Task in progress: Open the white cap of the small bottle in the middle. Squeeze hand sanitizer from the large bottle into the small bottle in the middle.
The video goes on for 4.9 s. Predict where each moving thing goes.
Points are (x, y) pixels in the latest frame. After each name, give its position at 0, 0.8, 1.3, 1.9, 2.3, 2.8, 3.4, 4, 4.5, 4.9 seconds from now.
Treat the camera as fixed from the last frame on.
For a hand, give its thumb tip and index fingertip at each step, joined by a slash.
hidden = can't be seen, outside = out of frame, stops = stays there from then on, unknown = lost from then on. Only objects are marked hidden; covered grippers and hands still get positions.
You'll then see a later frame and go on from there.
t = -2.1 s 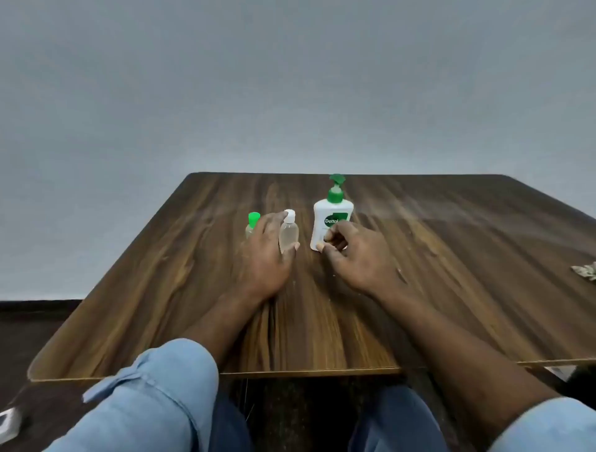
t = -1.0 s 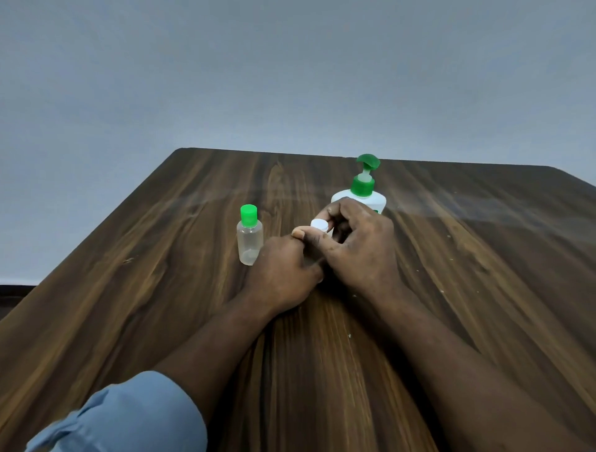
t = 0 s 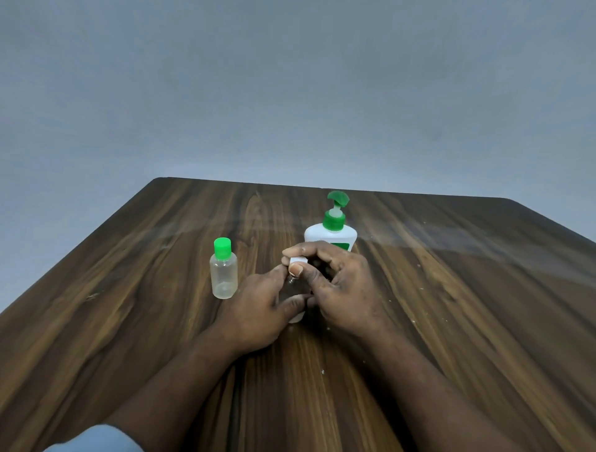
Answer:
small clear plastic bottle: (295, 296) (294, 290) (291, 292) (294, 288) (295, 284) (294, 283) (293, 278) (296, 278) (294, 271) (304, 264)
small white cap: (299, 264) (296, 264) (297, 264) (299, 261) (310, 251) (325, 240) (367, 254) (365, 273) stops
white and green Dettol pump bottle: (331, 239) (331, 239) (331, 239) (331, 239) (331, 239) (331, 239) (331, 239) (331, 239) (326, 253) (330, 253)
left hand: (311, 294)/(305, 287) (304, 295)/(297, 285) (299, 298)/(302, 286) (303, 295)/(301, 279) (312, 289)/(300, 282) (315, 288)/(299, 281) (310, 284)/(293, 264) (310, 284)/(294, 264) (312, 278)/(294, 265) (322, 267)/(308, 255)
right hand: (297, 264)/(291, 251) (298, 268)/(294, 248) (286, 270)/(299, 244) (297, 263)/(301, 246) (307, 249)/(317, 238) (325, 236)/(334, 235) (360, 252)/(368, 250) (351, 275)/(361, 261) (323, 261)/(340, 228) (313, 262)/(341, 234)

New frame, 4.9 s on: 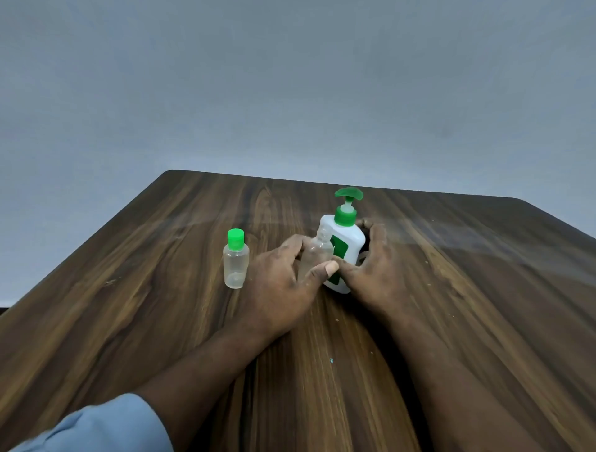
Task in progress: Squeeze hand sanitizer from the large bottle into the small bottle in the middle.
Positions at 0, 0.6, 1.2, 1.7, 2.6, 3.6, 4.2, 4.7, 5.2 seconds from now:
small clear plastic bottle: (316, 256) (313, 227) stops
left hand: (334, 259)/(319, 248) (321, 227)/(317, 218) (326, 228)/(320, 210) (327, 229)/(322, 203) (322, 232)/(318, 210) (300, 216)/(316, 219) (301, 217)/(318, 219) (305, 229)/(319, 225) (298, 227)/(316, 226)
right hand: (323, 255)/(352, 228) (365, 161)/(337, 179) (328, 168)/(318, 178) (312, 166)/(313, 174) (315, 178)/(317, 184) (314, 181)/(316, 191) (313, 176)/(320, 189) (313, 178)/(321, 196) (319, 188)/(321, 202)

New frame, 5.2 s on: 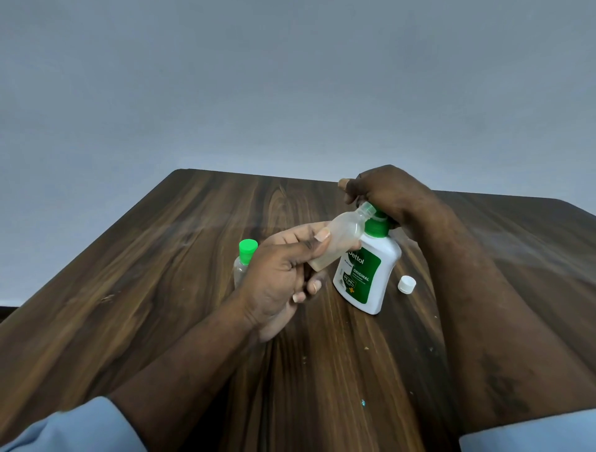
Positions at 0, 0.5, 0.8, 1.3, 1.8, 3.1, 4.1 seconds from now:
right hand: (344, 190)/(347, 206) (342, 181)/(350, 196) (337, 184)/(347, 202) (342, 186)/(351, 199) (340, 182)/(350, 196) (335, 177)/(344, 197) (338, 184)/(349, 192)

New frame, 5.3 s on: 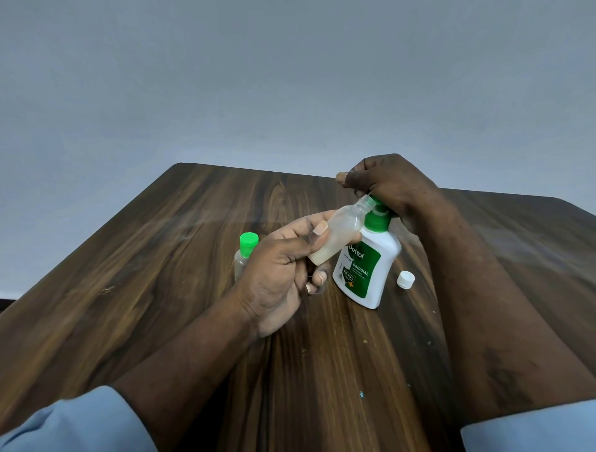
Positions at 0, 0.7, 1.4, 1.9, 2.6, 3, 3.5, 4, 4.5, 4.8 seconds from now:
right hand: (336, 177)/(348, 183) (335, 172)/(353, 181) (338, 173)/(348, 180) (339, 177)/(343, 189) (340, 177)/(348, 187) (340, 180)/(344, 192) (342, 186)/(343, 195) (344, 180)/(345, 190) (344, 179)/(347, 189) (341, 184)/(341, 197)

